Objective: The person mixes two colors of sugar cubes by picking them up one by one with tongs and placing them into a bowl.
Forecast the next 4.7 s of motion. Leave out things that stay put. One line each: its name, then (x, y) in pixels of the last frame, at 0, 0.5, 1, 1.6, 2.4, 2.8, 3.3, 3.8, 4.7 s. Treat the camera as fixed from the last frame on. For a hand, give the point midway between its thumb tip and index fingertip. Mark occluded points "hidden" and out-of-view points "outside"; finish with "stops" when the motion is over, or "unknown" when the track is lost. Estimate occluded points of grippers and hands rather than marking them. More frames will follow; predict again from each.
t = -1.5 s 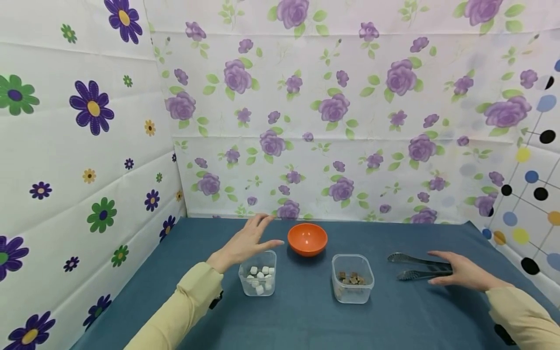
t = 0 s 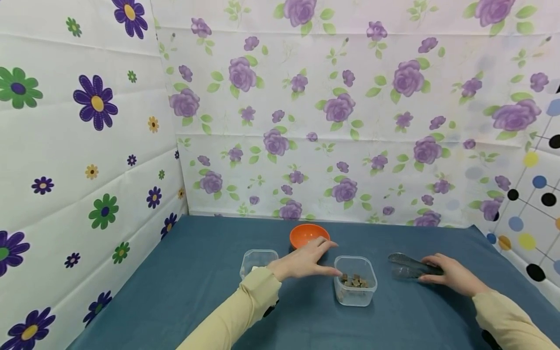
metal tongs: (419, 267) (417, 256) (410, 254) (402, 250) (385, 260) (374, 264) (369, 270) (367, 268) (365, 268)
left hand: (334, 256) (338, 260) (340, 265) stops
right hand: (411, 268) (409, 257) (406, 259) (398, 253) (381, 264) (376, 267) stops

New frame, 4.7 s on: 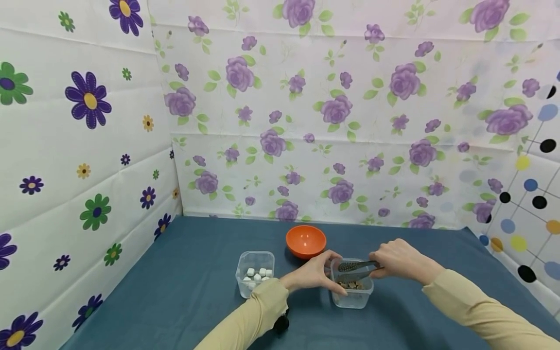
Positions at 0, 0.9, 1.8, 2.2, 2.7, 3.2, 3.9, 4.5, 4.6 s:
metal tongs: (361, 269) (358, 269) (358, 271) (358, 271) (363, 267) (369, 266) (376, 246) (358, 231) (354, 230)
brown sugar cube: hidden hidden hidden hidden hidden (349, 269) (355, 247) (339, 233) (335, 232)
right hand: (370, 271) (366, 269) (366, 272) (365, 272) (371, 270) (377, 269) (378, 251) (362, 239) (357, 237)

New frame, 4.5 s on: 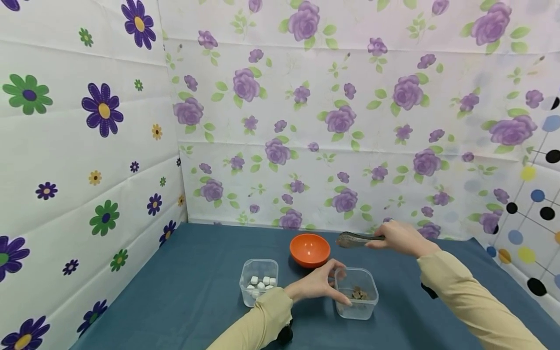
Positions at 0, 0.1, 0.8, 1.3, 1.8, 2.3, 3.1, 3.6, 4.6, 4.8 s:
metal tongs: (362, 239) (358, 238) (345, 241) (346, 239) (371, 245) (381, 251) (375, 271) (363, 282) stops
brown sugar cube: (343, 241) (339, 240) (327, 243) (308, 258) stops
right hand: (366, 247) (361, 245) (351, 246) (352, 246) (378, 251) (387, 256) (384, 272) (372, 281) stops

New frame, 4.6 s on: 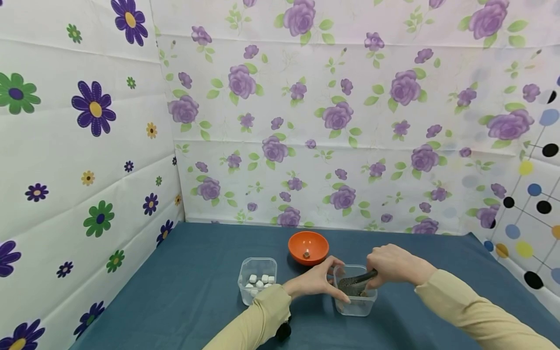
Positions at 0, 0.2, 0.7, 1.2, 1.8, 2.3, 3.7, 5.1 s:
metal tongs: (360, 282) (359, 278) (361, 275) (361, 276) (360, 280) (360, 281) (377, 267) (359, 236)
brown sugar cube: hidden hidden hidden hidden hidden hidden (357, 273) (339, 238)
right hand: (367, 281) (367, 278) (368, 276) (369, 277) (369, 277) (367, 280) (388, 269) (364, 243)

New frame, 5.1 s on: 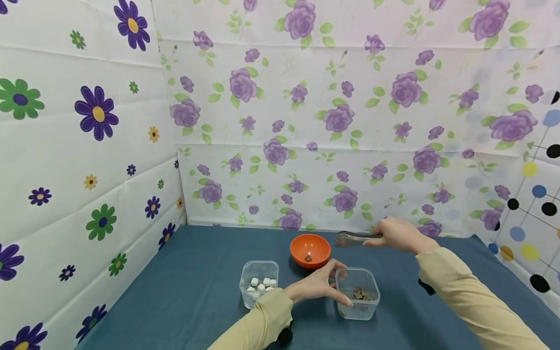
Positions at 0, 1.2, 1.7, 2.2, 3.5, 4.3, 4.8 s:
metal tongs: (361, 238) (347, 238) (367, 241) (380, 245) (373, 274) (359, 283) (358, 283)
brown sugar cube: (341, 240) (303, 255) stops
right hand: (366, 245) (355, 244) (376, 247) (390, 250) (382, 276) (367, 283) (364, 282)

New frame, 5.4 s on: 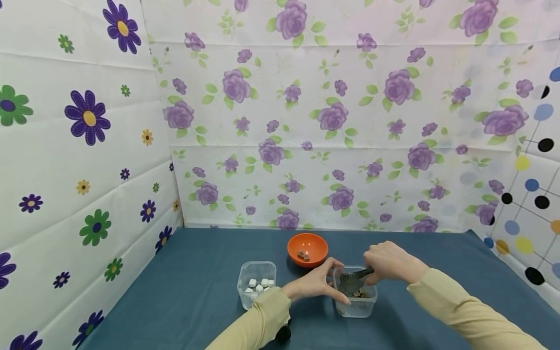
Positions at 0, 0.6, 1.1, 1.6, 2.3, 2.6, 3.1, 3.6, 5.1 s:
metal tongs: (358, 278) (358, 280) (360, 275) (367, 272) (379, 253) (376, 249) (372, 246) (365, 240) (340, 240)
brown sugar cube: hidden hidden (348, 282) (351, 279) (359, 257) (356, 252) (352, 248) (345, 244) (309, 258)
right hand: (365, 277) (365, 277) (368, 274) (376, 273) (387, 259) (387, 251) (381, 250) (374, 245) (346, 246)

